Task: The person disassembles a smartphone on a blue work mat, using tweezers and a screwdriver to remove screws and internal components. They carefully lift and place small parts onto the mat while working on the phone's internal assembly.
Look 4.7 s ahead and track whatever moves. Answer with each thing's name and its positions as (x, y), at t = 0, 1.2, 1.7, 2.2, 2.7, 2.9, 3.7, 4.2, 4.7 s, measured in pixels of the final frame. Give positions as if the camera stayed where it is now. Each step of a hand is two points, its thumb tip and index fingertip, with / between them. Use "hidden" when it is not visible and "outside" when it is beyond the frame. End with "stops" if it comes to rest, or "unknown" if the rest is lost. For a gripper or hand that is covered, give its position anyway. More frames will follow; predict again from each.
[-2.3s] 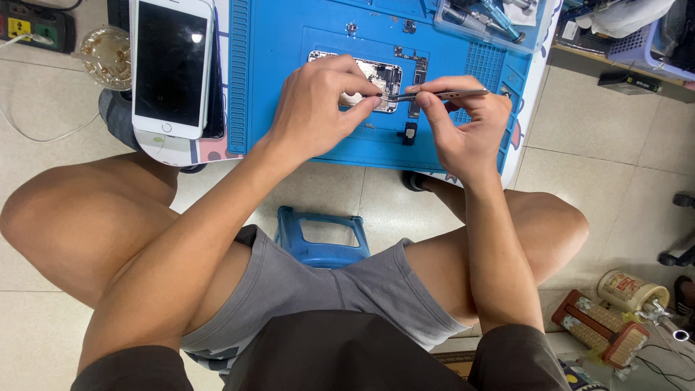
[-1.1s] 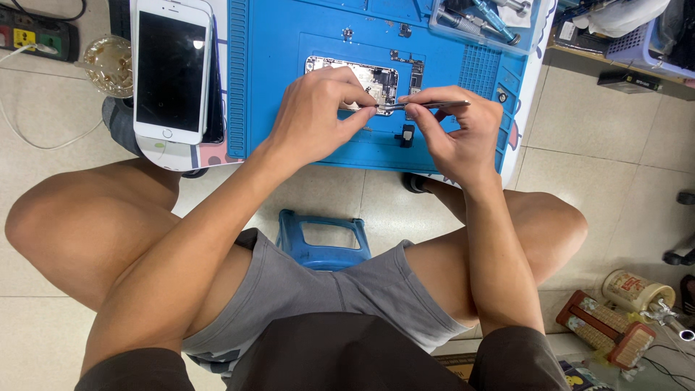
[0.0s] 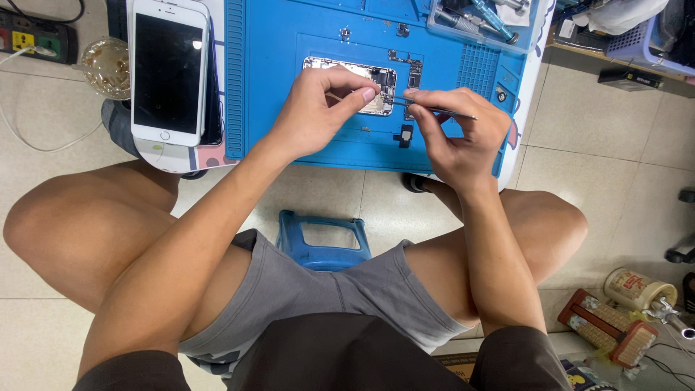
curved metal tweezers: (432, 109) (427, 113) (445, 102) (431, 115) (429, 113) stops
left hand: (373, 91)/(381, 90) (375, 94)/(381, 97) (369, 92)/(380, 84) (378, 109)/(384, 93) stops
right hand: (414, 102)/(414, 100) (406, 108)/(407, 103) (431, 97)/(434, 94) (413, 109)/(414, 107) (411, 108)/(414, 105) (411, 108)/(414, 105) (411, 106)/(412, 106) (417, 105)/(418, 103) (409, 106)/(412, 104)

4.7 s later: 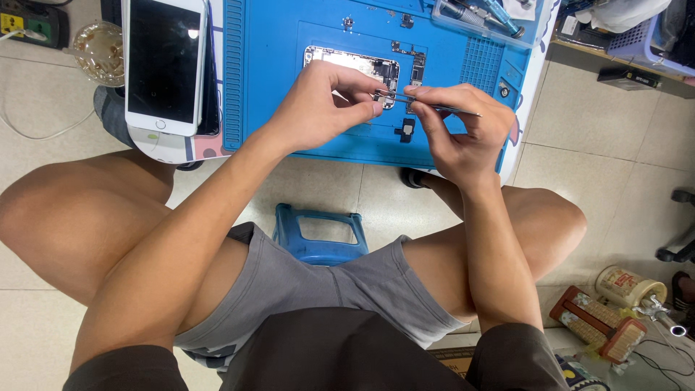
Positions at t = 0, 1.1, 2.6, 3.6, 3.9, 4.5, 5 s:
curved metal tweezers: (431, 105) (446, 102) (446, 104) (459, 97) (456, 99) (440, 105) (438, 104)
left hand: (381, 105)/(387, 90) (383, 83)/(387, 92) (384, 88)/(390, 86) (380, 90)/(391, 88) (384, 98)/(375, 69) (380, 105)/(389, 82) (380, 109)/(388, 86)
right hand: (415, 99)/(418, 97) (431, 94)/(431, 94) (429, 97)/(429, 95) (442, 90)/(447, 88) (439, 92)/(442, 90) (420, 98)/(423, 100) (417, 98)/(420, 97)

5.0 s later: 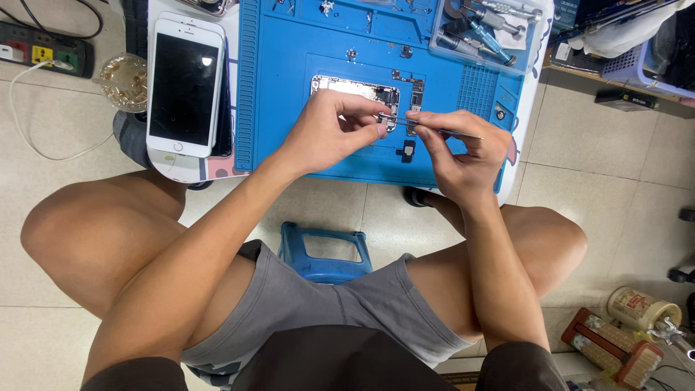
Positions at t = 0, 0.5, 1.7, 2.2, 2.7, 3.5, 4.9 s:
curved metal tweezers: (433, 127) (433, 128) (431, 129) (434, 129) (465, 120) (485, 117) (514, 132)
left hand: (380, 131)/(388, 110) (380, 134)/(387, 111) (380, 132)/(389, 111) (380, 133)/(389, 112) (380, 124)/(390, 108) (342, 114)/(354, 100) (329, 138)/(333, 135)
right hand: (415, 122)/(417, 121) (413, 122)/(416, 121) (412, 123)/(415, 122) (414, 123)/(417, 123) (456, 111)/(450, 112) (495, 109)/(461, 116) (522, 123)/(487, 127)

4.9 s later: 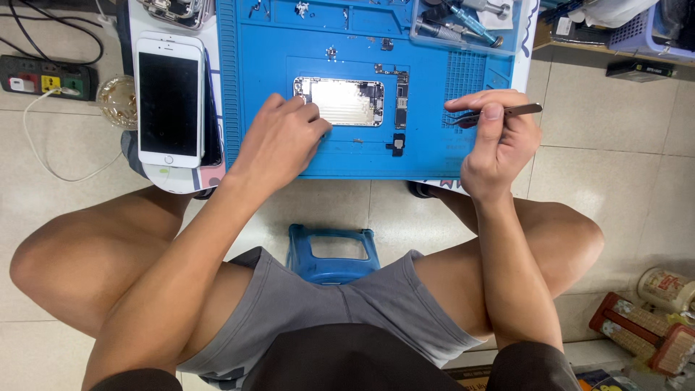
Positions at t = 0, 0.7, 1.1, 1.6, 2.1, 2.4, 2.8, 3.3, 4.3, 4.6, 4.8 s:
curved metal tweezers: (493, 114) (450, 126) (441, 127) (435, 129) (429, 130) (424, 133) (422, 132) (433, 122) (429, 124) (441, 118) (455, 109)
left hand: (315, 138)/(319, 134) (312, 140)/(320, 136) (312, 142)/(319, 136) (313, 142)/(318, 135) (312, 142)/(318, 135) (309, 136)/(314, 139) (310, 138)/(313, 139) (310, 138)/(312, 140) (310, 138)/(318, 137) (310, 137)/(316, 139) (332, 152)/(333, 134)
right hand: (499, 104)/(466, 112) (489, 103)/(461, 111) (485, 102)/(457, 112) (483, 102)/(454, 112) (482, 102)/(453, 112) (474, 103)/(455, 107) (477, 103)/(456, 107) (481, 93)/(458, 93) (436, 113)/(436, 116) (450, 105)/(445, 106) (466, 105)/(459, 97)

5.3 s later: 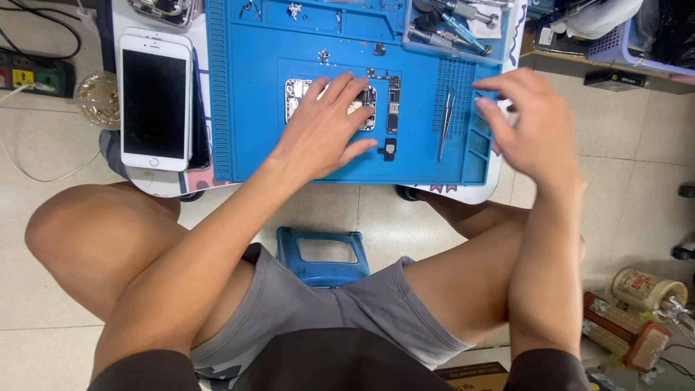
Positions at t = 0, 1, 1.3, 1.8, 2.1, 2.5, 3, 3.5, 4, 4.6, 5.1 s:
light blue precision screwdriver: (460, 32) (483, 17) (503, 56) (452, 92) (449, 93) (398, 113) (393, 112) (392, 112) (384, 109) (384, 109) (388, 113)
left hand: (375, 143)/(367, 112) (351, 131)/(366, 109) stops
right hand: (482, 99)/(476, 87) (475, 25)/(487, 22) (498, 66)/(509, 57) (452, 88)/(448, 89) (449, 85)/(444, 88) (393, 110)/(396, 110) (393, 111)/(393, 109) (390, 111)/(391, 109) (382, 97)/(385, 100) (379, 102)/(386, 96) (390, 113)/(387, 92)

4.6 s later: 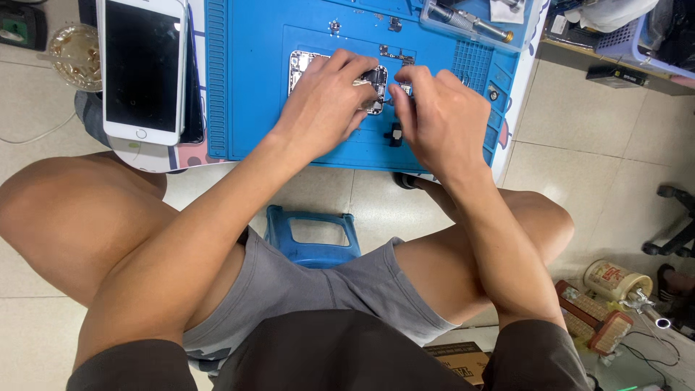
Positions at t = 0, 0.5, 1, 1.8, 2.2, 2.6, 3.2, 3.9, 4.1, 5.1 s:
light blue precision screwdriver: (402, 92) (407, 97) (409, 95) (405, 100) (410, 103) (424, 100) (516, 1) (489, 7) stops
gray precision screwdriver: outside outside outside outside outside outside outside outside outside (489, 78)
left hand: (361, 113)/(368, 101) (361, 112)/(369, 98) (362, 112)/(367, 102) (363, 112)/(369, 100) (362, 111)/(370, 100) (362, 112)/(374, 99) (361, 111)/(374, 99) (360, 111)/(374, 94) (359, 111)/(373, 94) (360, 112)/(378, 87)
right hand: (396, 84)/(405, 78) (406, 97)/(406, 73) (395, 85)/(412, 86) (398, 95)/(397, 78) (399, 95)/(412, 98) (419, 107)/(415, 93) (506, 1)/outside outside (508, 0)/outside (463, 77)/(468, 75)

